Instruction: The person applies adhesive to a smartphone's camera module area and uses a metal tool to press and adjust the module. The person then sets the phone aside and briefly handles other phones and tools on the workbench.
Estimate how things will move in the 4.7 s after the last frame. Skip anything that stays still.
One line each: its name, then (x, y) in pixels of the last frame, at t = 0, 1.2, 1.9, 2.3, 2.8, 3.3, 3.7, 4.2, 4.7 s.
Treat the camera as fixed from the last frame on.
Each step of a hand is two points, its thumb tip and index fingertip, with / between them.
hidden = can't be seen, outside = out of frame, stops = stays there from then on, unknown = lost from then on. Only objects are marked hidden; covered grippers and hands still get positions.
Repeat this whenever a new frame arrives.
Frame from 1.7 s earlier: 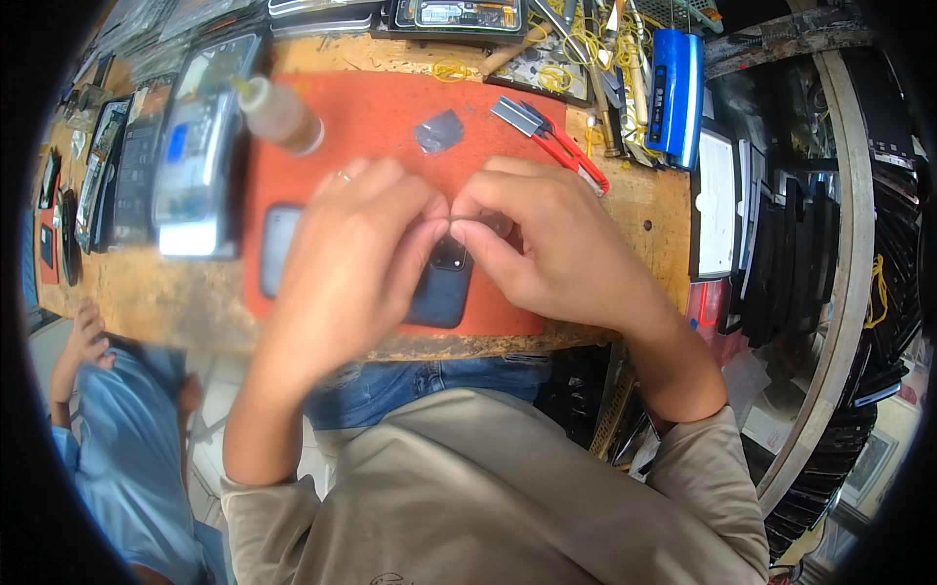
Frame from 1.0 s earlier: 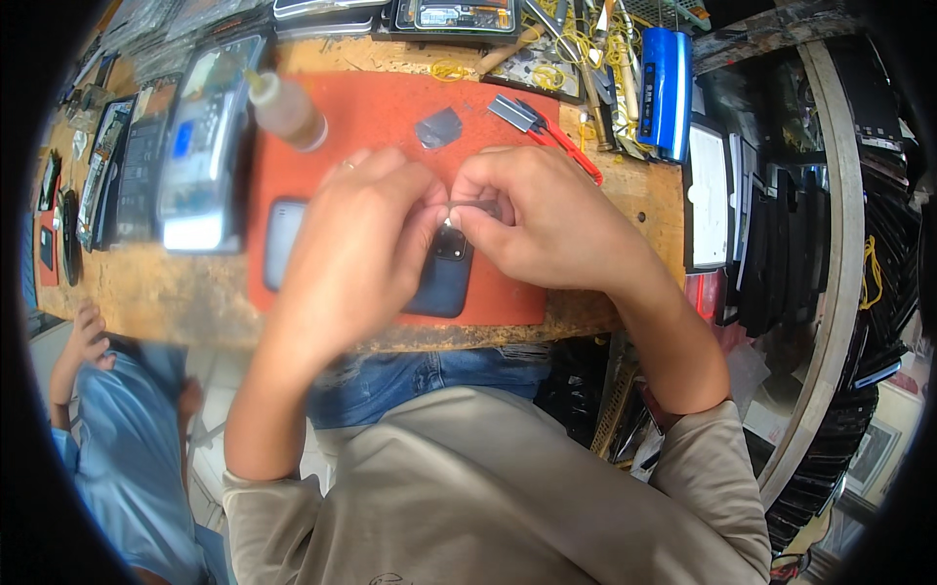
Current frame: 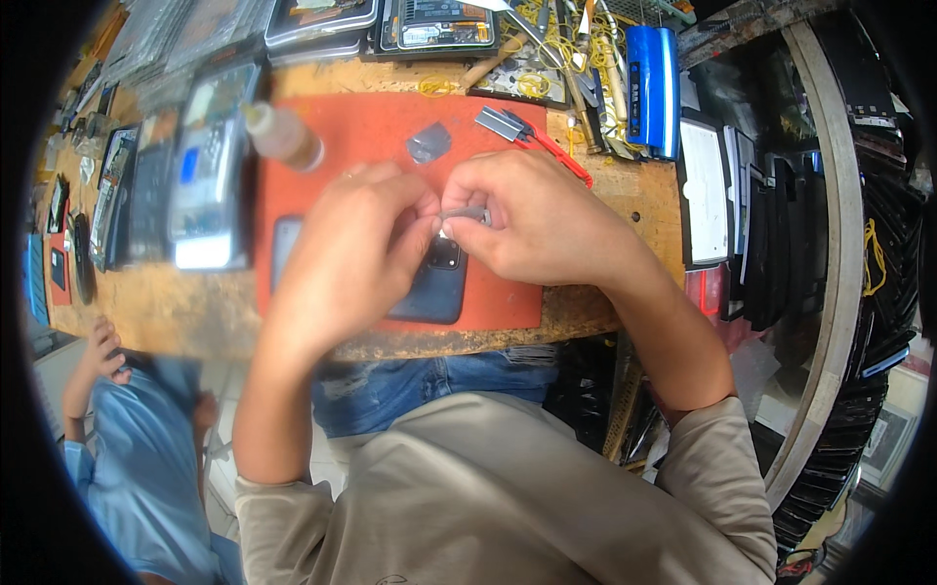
double-edge razor blade: (463, 216) (451, 221) (444, 225) (444, 224) (444, 223) (443, 222) (436, 224) (432, 190) (441, 175)
left hand: (420, 224)/(417, 211) (417, 235)/(410, 219) (413, 241)/(403, 216) (414, 238)/(403, 216) (415, 232)/(398, 216) (412, 235)/(400, 217) (416, 237)/(415, 218) (414, 195)/(405, 196) (407, 168)/(417, 156)
right hand: (455, 228)/(459, 223) (457, 233)/(453, 220) (461, 223)/(449, 208) (461, 220)/(449, 205) (465, 223)/(455, 209) (461, 220)/(451, 204) (463, 228)/(448, 216) (447, 193)/(443, 185) (447, 174)/(443, 161)

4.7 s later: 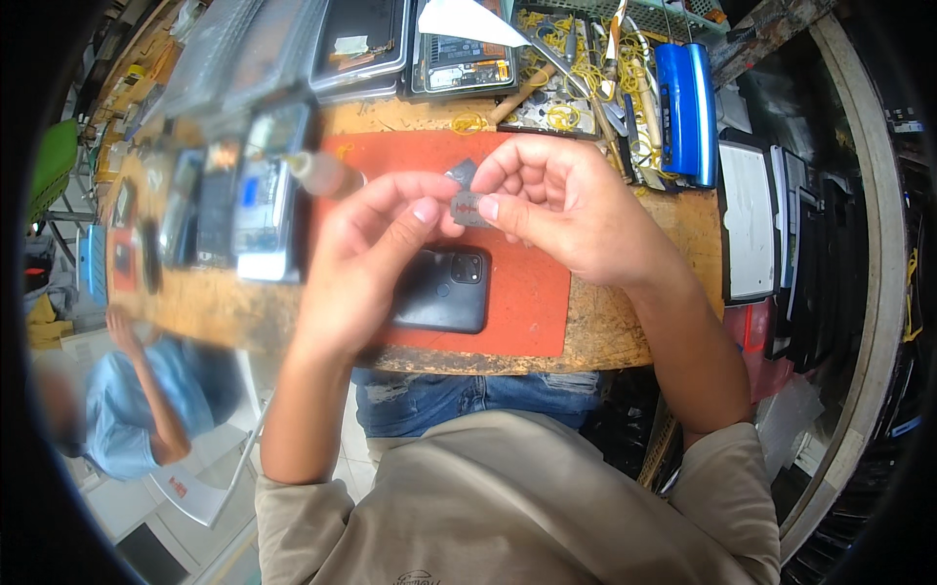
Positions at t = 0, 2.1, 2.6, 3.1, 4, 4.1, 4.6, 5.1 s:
double-edge razor blade: (468, 209) (488, 267) (492, 261) (497, 247) stops
left hand: (435, 203)/(450, 190) (451, 336)/(451, 299) (447, 296)/(449, 268) (462, 254)/(450, 245) (464, 254)/(455, 247) (462, 254)/(455, 244) (434, 246)/(431, 235) (337, 200)/(255, 158)
right hand: (472, 209)/(471, 196) (499, 277)/(501, 265) (496, 265)/(500, 260) (498, 256)/(504, 251) (497, 251)/(496, 241) (496, 249)/(495, 239) (488, 252)/(495, 245) (487, 249)/(492, 247)

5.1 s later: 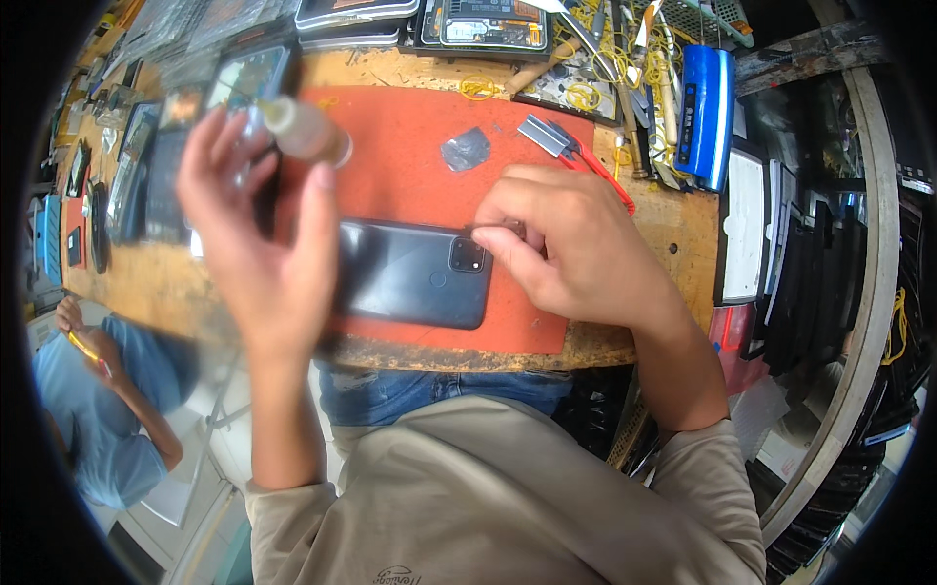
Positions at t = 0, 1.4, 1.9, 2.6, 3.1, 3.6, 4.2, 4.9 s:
needle-tip plastic bottle: (307, 130) (331, 274) (274, 263) (275, 259) (313, 263) (314, 269) (310, 272) (304, 267)
double-edge razor blade: (495, 230) hidden (519, 172) stops
thin flat metal pry tool: (543, 137) (543, 137) (543, 137) (538, 136) (491, 210) (485, 235) (471, 239) (476, 232)
left hand: (315, 163)/(219, 108) (321, 297)/(315, 252) (286, 283)/(250, 240) (283, 282)/(251, 238) (319, 284)/(281, 239) (320, 293)/(284, 246) (316, 292)/(278, 246) (312, 291)/(275, 244)
right hand: (486, 232)/(493, 230) (518, 182)/(514, 161) (784, 136)/(707, 64) (556, 141)/(558, 129) (522, 217)/(510, 197) (509, 245)/(499, 231) (511, 265)/(509, 257) (496, 237)/(486, 230)

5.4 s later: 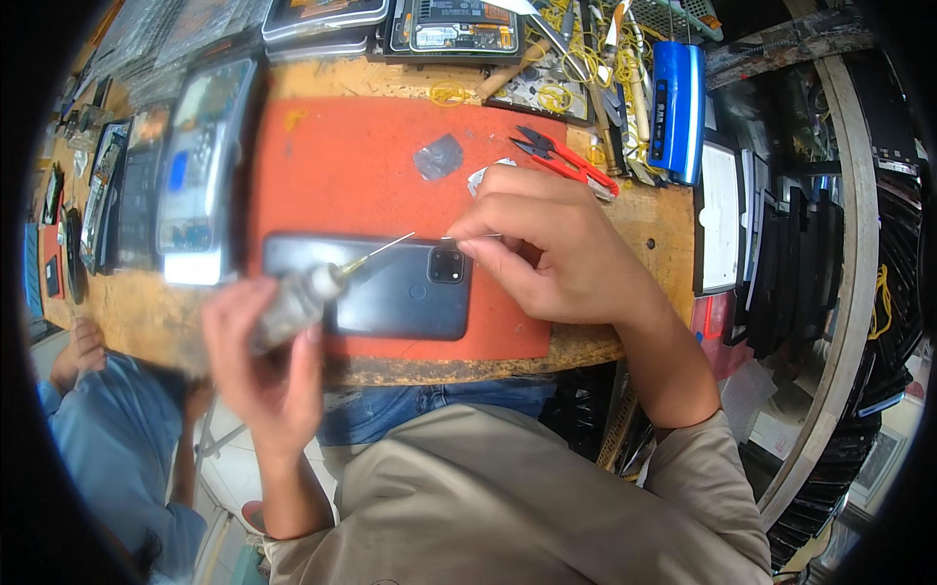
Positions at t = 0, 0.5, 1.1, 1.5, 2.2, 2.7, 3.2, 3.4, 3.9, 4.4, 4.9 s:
needle-tip plastic bottle: (297, 304) (279, 294) (546, 284) (587, 314) (573, 311) (581, 296) (599, 311) (594, 316) (560, 278) (281, 102) (277, 119)
double-edge razor blade: (483, 175) (483, 175) (483, 175) (483, 175) (483, 175) (483, 175) (483, 175) (483, 175) (483, 175) (481, 172) (473, 132)
thin flat metal pry tool: (466, 237) (517, 152) (532, 151) (532, 151) (532, 151) (532, 151) (532, 151) (532, 151) (532, 151) hidden hidden
left hand: (300, 328)/(268, 283) (291, 318)/(250, 273) (345, 310)/(346, 286) (280, 318)/(280, 303) (288, 319)/(287, 300) (288, 314)/(288, 296) (287, 313)/(287, 295) (287, 312)/(286, 295) (365, 304)/(355, 277) (294, 113)/(266, 106) (385, 136)/(394, 130)
right hand: (473, 243)/(461, 240) (530, 158)/(521, 133) (512, 328)/(535, 245) (572, 334)/(580, 288) (558, 331)/(572, 280) (564, 317)/(578, 269) (581, 329)/(595, 281) (577, 335)/(592, 288) (530, 313)/(554, 243) (494, 178)/(481, 143) (467, 145)/(461, 145)

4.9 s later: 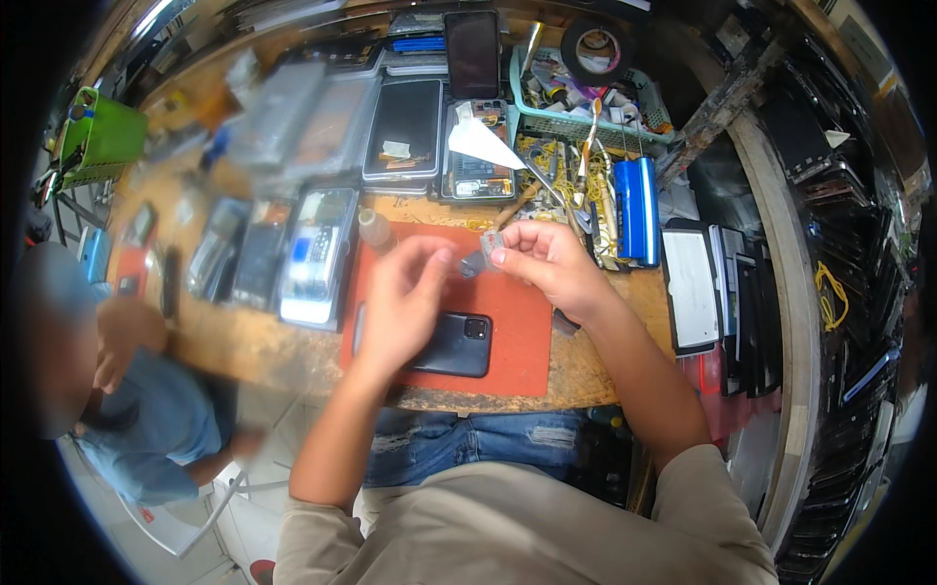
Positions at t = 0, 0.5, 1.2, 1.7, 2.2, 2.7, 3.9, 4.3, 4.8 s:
double-edge razor blade: (492, 247) (484, 262) (482, 312) (481, 318) (479, 319) (481, 313) stops
left hand: (440, 249)/(445, 246) (469, 257)/(468, 259) (462, 312)/(459, 304) (454, 322)/(456, 316) (456, 325)/(460, 317) (454, 317)/(456, 309) stops
right hand: (488, 255)/(486, 256) (487, 273)/(482, 268) (498, 312)/(494, 305) (502, 319)/(497, 312) (503, 323)/(499, 316) (493, 317)/(500, 314) stops

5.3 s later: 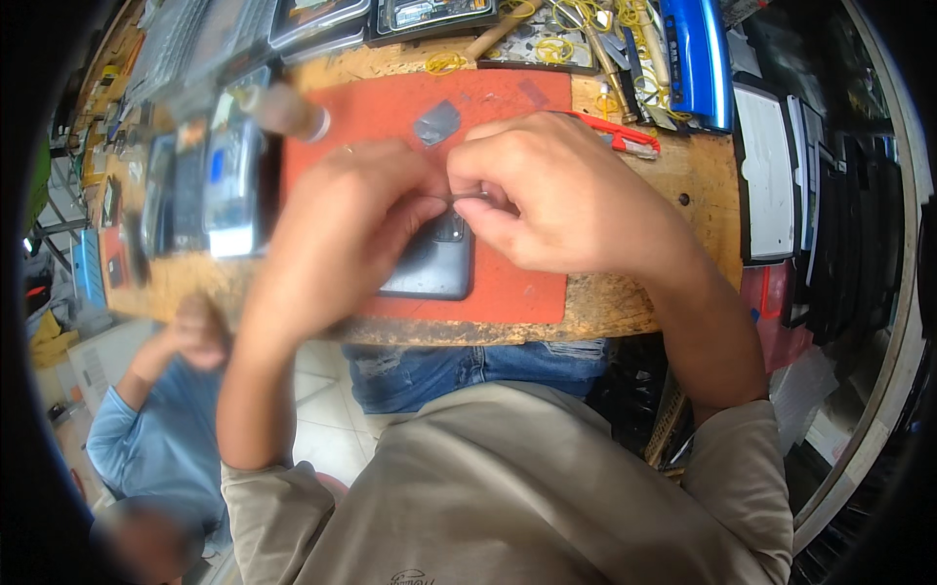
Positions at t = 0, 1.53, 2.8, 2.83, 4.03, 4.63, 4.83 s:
right hand: (478, 204)/(484, 196) (471, 207)/(478, 194) (466, 201)/(478, 193) (467, 201)/(479, 193) (460, 200)/(472, 196) (471, 192)/(486, 181) (478, 175)/(490, 166)

